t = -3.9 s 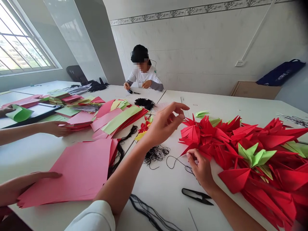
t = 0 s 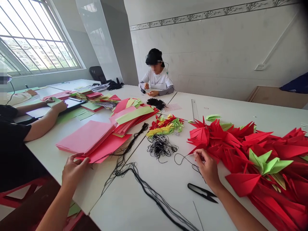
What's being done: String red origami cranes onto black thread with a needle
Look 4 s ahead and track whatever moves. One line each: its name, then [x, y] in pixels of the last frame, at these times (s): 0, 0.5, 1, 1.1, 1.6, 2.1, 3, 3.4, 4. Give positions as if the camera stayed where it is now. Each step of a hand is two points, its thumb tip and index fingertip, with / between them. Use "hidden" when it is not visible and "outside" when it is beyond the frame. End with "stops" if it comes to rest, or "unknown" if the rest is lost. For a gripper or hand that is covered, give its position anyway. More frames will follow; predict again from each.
stack of pink paper sheets: [86, 137] [86, 137] [86, 137] [86, 137] [86, 137] [86, 137] [86, 137] [86, 137] [98, 139]
short black thread bundle: [131, 145] [131, 145] [131, 145] [131, 145] [123, 149] [140, 129] [135, 131] [142, 126] [142, 130]
long black thread strands: [153, 196] [153, 196] [153, 196] [153, 196] [153, 196] [149, 190] stops

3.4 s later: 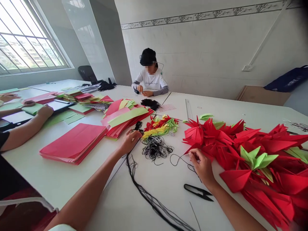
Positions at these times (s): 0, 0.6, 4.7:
red paper sheet: [75, 141] [74, 139] [61, 137]
stack of pink paper sheets: [80, 154] [88, 145] [79, 142]
left hand: [137, 136]/[141, 135] [89, 149]/[84, 145] [81, 149]/[84, 140]

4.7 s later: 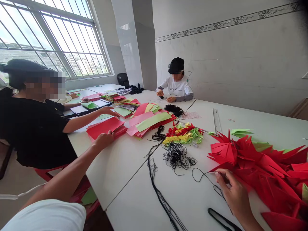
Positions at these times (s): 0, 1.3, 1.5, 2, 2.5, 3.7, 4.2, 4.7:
red paper sheet: [105, 127] [113, 138] [113, 138] [114, 137] hidden [113, 138] stops
stack of pink paper sheets: [115, 133] [121, 154] stops
left hand: [115, 140]/[118, 132] [119, 149]/[120, 146] stops

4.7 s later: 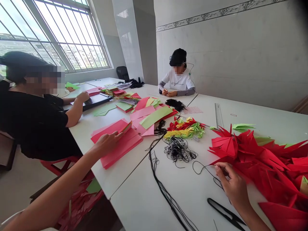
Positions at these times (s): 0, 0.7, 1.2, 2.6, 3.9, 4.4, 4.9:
red paper sheet: [113, 131] [103, 111] [104, 119] [124, 113] stops
stack of pink paper sheets: [121, 147] [121, 147] [121, 147] [119, 141] [120, 138] stops
single black thread: [204, 167] [203, 167] [202, 166] [204, 167] [217, 167] [213, 166] [213, 165]
thin metal needle: [211, 166] [210, 165] [210, 164] [211, 165] [232, 138] [275, 141] [227, 145]
left hand: [118, 138]/[123, 133] [94, 119]/[101, 111] [104, 125]/[107, 121] [121, 144]/[124, 140] [223, 141]/[220, 150] [203, 118]/[202, 130] [222, 142]/[218, 152]
right hand: [216, 167]/[216, 169] [216, 167]/[215, 168] [214, 166]/[215, 168] [216, 167]/[215, 169] [242, 140]/[238, 143] [284, 140]/[278, 143] [233, 145]/[231, 155]

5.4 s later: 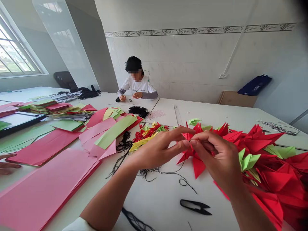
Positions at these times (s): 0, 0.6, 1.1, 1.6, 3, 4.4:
single black thread: [177, 173] [171, 172] [171, 170] [174, 170] stops
thin metal needle: [190, 142] [197, 132] [190, 138] [187, 141] stops
left hand: [189, 144]/[195, 141] [181, 132]/[185, 144] [182, 131]/[189, 139] [181, 137]/[185, 148] [180, 139]/[181, 153] [181, 140]/[182, 154]
right hand: [193, 141]/[193, 147] [202, 134]/[201, 138] [195, 140]/[193, 141] [191, 142]/[189, 145] [190, 141]/[186, 144] [191, 142]/[185, 145]

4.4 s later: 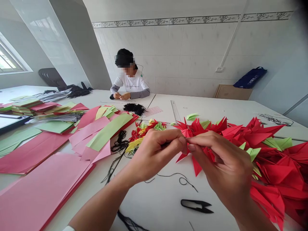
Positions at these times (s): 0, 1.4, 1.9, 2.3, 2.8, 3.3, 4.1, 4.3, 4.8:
single black thread: [173, 175] [173, 175] [173, 174] [172, 174] [173, 174] [173, 173] [174, 173] [176, 171] [162, 168]
thin metal needle: [187, 142] [187, 143] [188, 144] [187, 144] [186, 141] [185, 141] [195, 137] [215, 127] [183, 139]
left hand: [182, 140]/[183, 157] [181, 141]/[183, 155] [182, 141]/[189, 156] [182, 142]/[186, 156] [182, 140]/[180, 148] [180, 139]/[179, 146] [176, 142]/[178, 147] [177, 141]/[177, 148] [167, 136]/[176, 135]
right hand: [194, 143]/[187, 147] [193, 143]/[189, 147] [193, 144]/[190, 147] [191, 143]/[187, 147] [192, 144]/[188, 145] [190, 144]/[187, 147] [200, 136]/[198, 141] [214, 129]/[211, 134] [192, 136]/[190, 138]

